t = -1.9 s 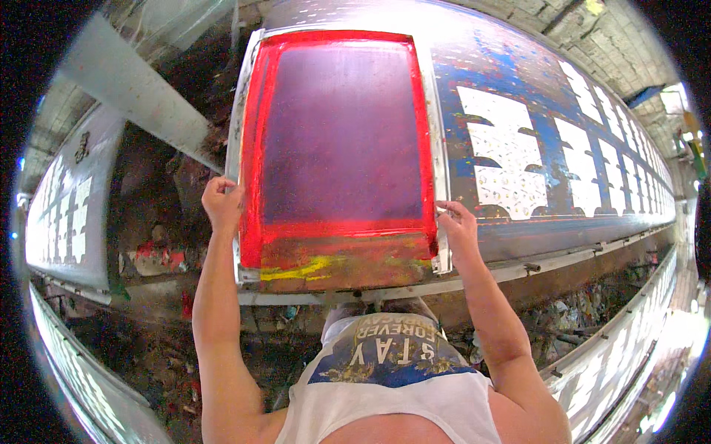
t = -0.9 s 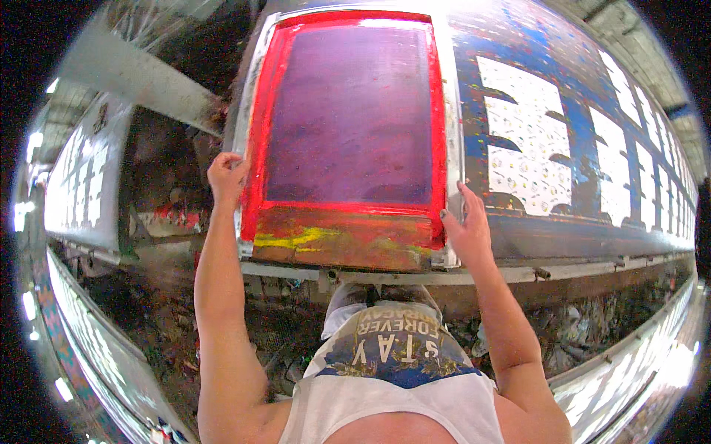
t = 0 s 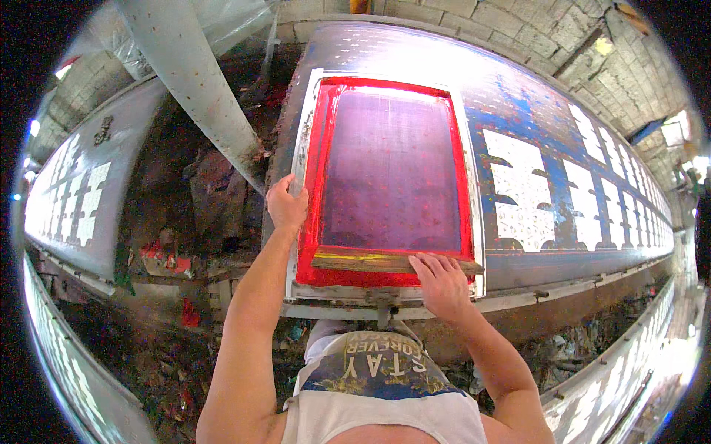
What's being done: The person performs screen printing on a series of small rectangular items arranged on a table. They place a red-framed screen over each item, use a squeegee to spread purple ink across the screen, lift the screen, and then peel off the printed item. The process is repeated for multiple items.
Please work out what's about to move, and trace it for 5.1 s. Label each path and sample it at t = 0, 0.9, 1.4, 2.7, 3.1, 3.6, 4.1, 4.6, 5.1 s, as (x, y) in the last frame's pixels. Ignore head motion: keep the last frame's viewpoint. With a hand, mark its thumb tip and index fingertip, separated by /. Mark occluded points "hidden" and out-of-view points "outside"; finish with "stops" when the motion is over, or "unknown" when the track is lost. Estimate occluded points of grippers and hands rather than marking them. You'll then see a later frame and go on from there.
red-framed printing screen: (389, 178) (386, 179) (384, 178) (390, 189) (392, 186) (399, 184) (402, 183) (455, 176) (516, 193)
paint-stained wooden squeegee: (394, 263) (395, 200) (396, 111) (398, 276) (394, 288) (403, 289) stops
left hand: (304, 190)/(292, 175) (301, 196)/(290, 188) (296, 198)/(284, 188) (304, 193)/(293, 180) (297, 188)/(284, 178) (286, 194)/(276, 182) (286, 200)/(278, 185) (339, 184)/(333, 173) (437, 202)/(431, 195)
right hand: (423, 279)/(412, 257) (408, 207)/(393, 191) (401, 112)/(391, 104) (410, 284)/(396, 267) (403, 312)/(390, 288) (465, 261)/(472, 243) (472, 258)/(474, 244) (518, 243)/(519, 232) (559, 249)/(559, 243)

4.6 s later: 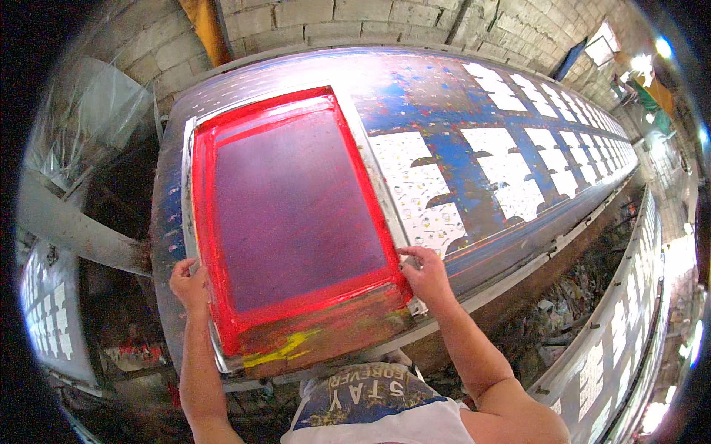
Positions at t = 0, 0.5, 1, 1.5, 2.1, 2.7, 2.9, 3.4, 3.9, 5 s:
red-framed printing screen: (295, 220) (391, 202) (409, 196) (397, 203) (396, 201) (398, 205) (398, 200) (397, 198) (393, 199) (404, 206)
paint-stained wooden squeegee: (325, 333) (325, 333) (325, 333) (439, 294) (448, 277) (447, 290) (435, 259) (384, 146) (374, 122) (436, 277)
left hand: (201, 268)/(193, 260) (294, 251)/(284, 248) (316, 245)/(308, 243) (322, 246)/(317, 245) (335, 242)/(313, 229) (342, 249)/(331, 236) (334, 248)/(322, 238) (326, 258)/(316, 248) (326, 258)/(316, 249) (329, 242)/(312, 231)
right hand: (401, 266)/(401, 251) (479, 241)/(478, 232) (490, 240)/(490, 232) (470, 306)/(460, 295) (462, 276)/(445, 270) (465, 293)/(445, 283) (446, 265)/(429, 253) (391, 147)/(380, 142) (385, 119)/(372, 118) (453, 285)/(436, 276)

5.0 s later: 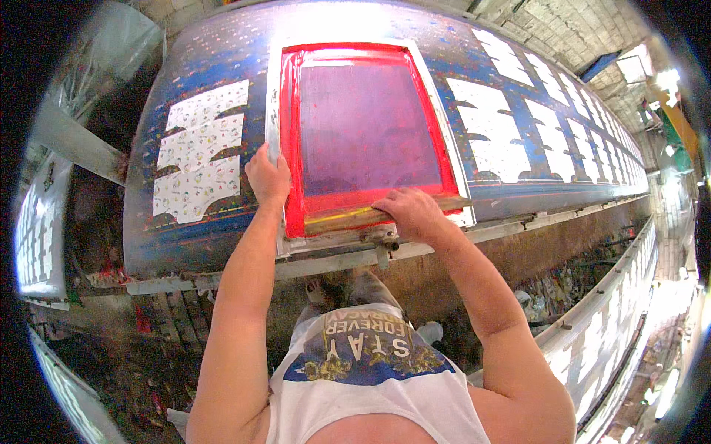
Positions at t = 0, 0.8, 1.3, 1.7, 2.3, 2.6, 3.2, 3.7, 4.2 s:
red-framed printing screen: (362, 133) (367, 137) (366, 132) (394, 118) (479, 129) (492, 134) (476, 141) (487, 137) (494, 138)
paint-stained wooden squeegee: (384, 212) (377, 237) (377, 237) (377, 237) (377, 237) (377, 237) (377, 237) (492, 209) (511, 209)
left hand: (280, 157)/(265, 144) (263, 171)/(252, 156) (265, 172)/(253, 159) (274, 159)/(265, 146) (400, 151)/(393, 141) (420, 154)/(415, 145) (423, 157)/(420, 152) (432, 150)/(428, 144) (439, 147)/(436, 140)
right hand: (397, 220)/(378, 206) (449, 192)/(456, 172) (453, 188)/(453, 176) (476, 173)/(476, 162) (530, 178)/(529, 172) (539, 180)/(538, 175) (540, 195)/(542, 180) (532, 207)/(525, 192) (532, 210)/(521, 196)

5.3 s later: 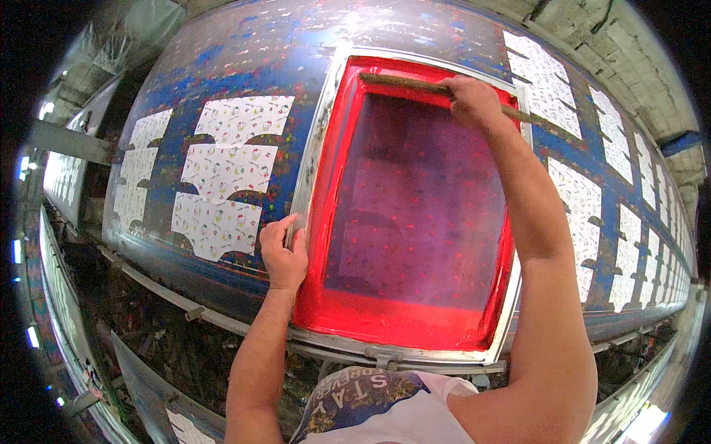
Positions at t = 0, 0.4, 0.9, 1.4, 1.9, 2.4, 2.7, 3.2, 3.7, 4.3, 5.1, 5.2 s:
red-framed printing screen: (416, 205) (410, 207) (417, 211) (422, 220) (424, 205) (427, 216) (428, 214) (468, 215) (557, 239) (569, 245) (562, 248) (563, 248)
paint-stained wooden squeegee: (447, 93) (433, 83) (435, 189) (417, 303) (396, 319) (398, 333) (398, 333) (398, 333) (398, 333) (398, 333) (536, 331) (542, 329)
left hand: (299, 232)/(294, 216) (297, 232)/(292, 217) (300, 221)/(295, 209) (309, 209)/(300, 194) (301, 211)/(289, 189) (292, 215)/(283, 193) (290, 222)/(281, 198) (308, 215)/(301, 197) (453, 245)/(450, 234) (496, 262)/(496, 257) (505, 255)/(498, 236) (509, 245)/(502, 223)
right hand: (456, 99)/(442, 86) (462, 93)/(444, 83) (452, 209)/(434, 193) (420, 336)/(407, 321) (414, 367)/(406, 348) (490, 311)/(504, 290) (491, 312)/(500, 295) (529, 314)/(536, 299) (582, 308)/(586, 298) (593, 311)/(595, 301) (564, 358)/(565, 345) (567, 354)/(568, 341)

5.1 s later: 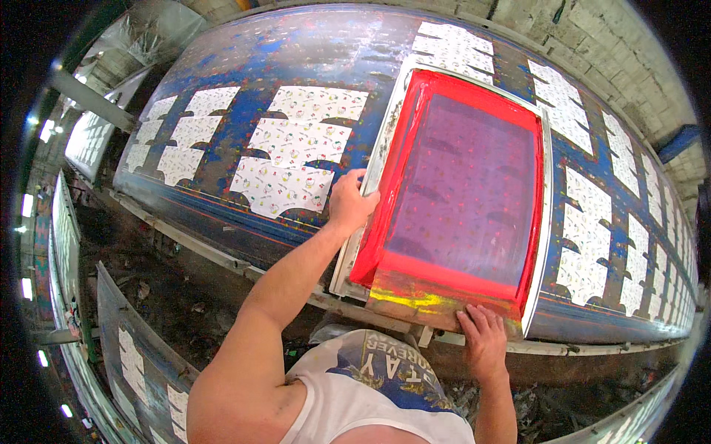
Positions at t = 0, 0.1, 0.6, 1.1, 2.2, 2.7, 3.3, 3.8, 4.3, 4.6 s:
red-framed printing screen: (455, 194) (455, 193) (463, 201) (465, 196) (463, 184) (461, 187) (461, 202) (466, 201) (478, 204) (477, 199)
paint-stained wooden squeegee: (444, 304) (448, 301) (447, 308) (464, 241) (486, 116) (487, 112) (467, 239) (445, 303) (581, 330) (581, 330)
left hand: (374, 193)/(365, 174) (378, 184)/(367, 161) (383, 173)/(382, 158) (381, 173)/(379, 160) (370, 176)/(368, 163) (371, 175)/(369, 162) (379, 168)/(374, 158) (376, 175)/(368, 155) (361, 173)/(352, 155) (358, 174)/(352, 156)
right hand: (466, 333)/(460, 311) (468, 327)/(461, 304) (459, 324)/(449, 300) (470, 252)/(460, 230) (492, 121)/(480, 112) (493, 116)/(481, 110) (473, 245)/(462, 230) (446, 317)/(436, 293) (516, 299)/(533, 280) (515, 293)/(524, 279)

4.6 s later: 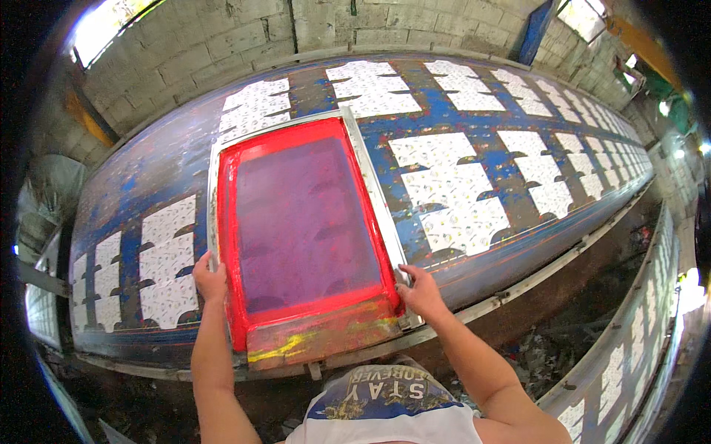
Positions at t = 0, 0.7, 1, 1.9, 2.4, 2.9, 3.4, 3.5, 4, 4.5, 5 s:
red-framed printing screen: (304, 231) (320, 219) (371, 206) (432, 190) (428, 199) (437, 192) (451, 189) stops
white patterned fabric piece: hidden hidden (286, 179) (286, 179) (286, 179) (286, 179) (286, 179) (286, 179) (286, 179) (290, 185) (265, 207)
left hand: (220, 263)/(209, 251) (226, 251)/(218, 238) (283, 234)/(276, 224) (379, 220)/(373, 215) (381, 223)/(376, 219) (388, 225)/(375, 213) (248, 277)/(241, 268) (243, 280)/(233, 268) (242, 288)/(227, 273) (242, 290)/(226, 275) (244, 287)/(222, 268)
right hand: (396, 286)/(401, 268) (424, 269)/(424, 254) (477, 243)/(478, 232) (530, 232)/(527, 224) (529, 236)/(525, 227) (520, 225)/(519, 209) (414, 253)/(414, 246) (397, 246)/(397, 241) (345, 157)/(347, 157) (342, 153)/(343, 153) (285, 241)/(284, 237)

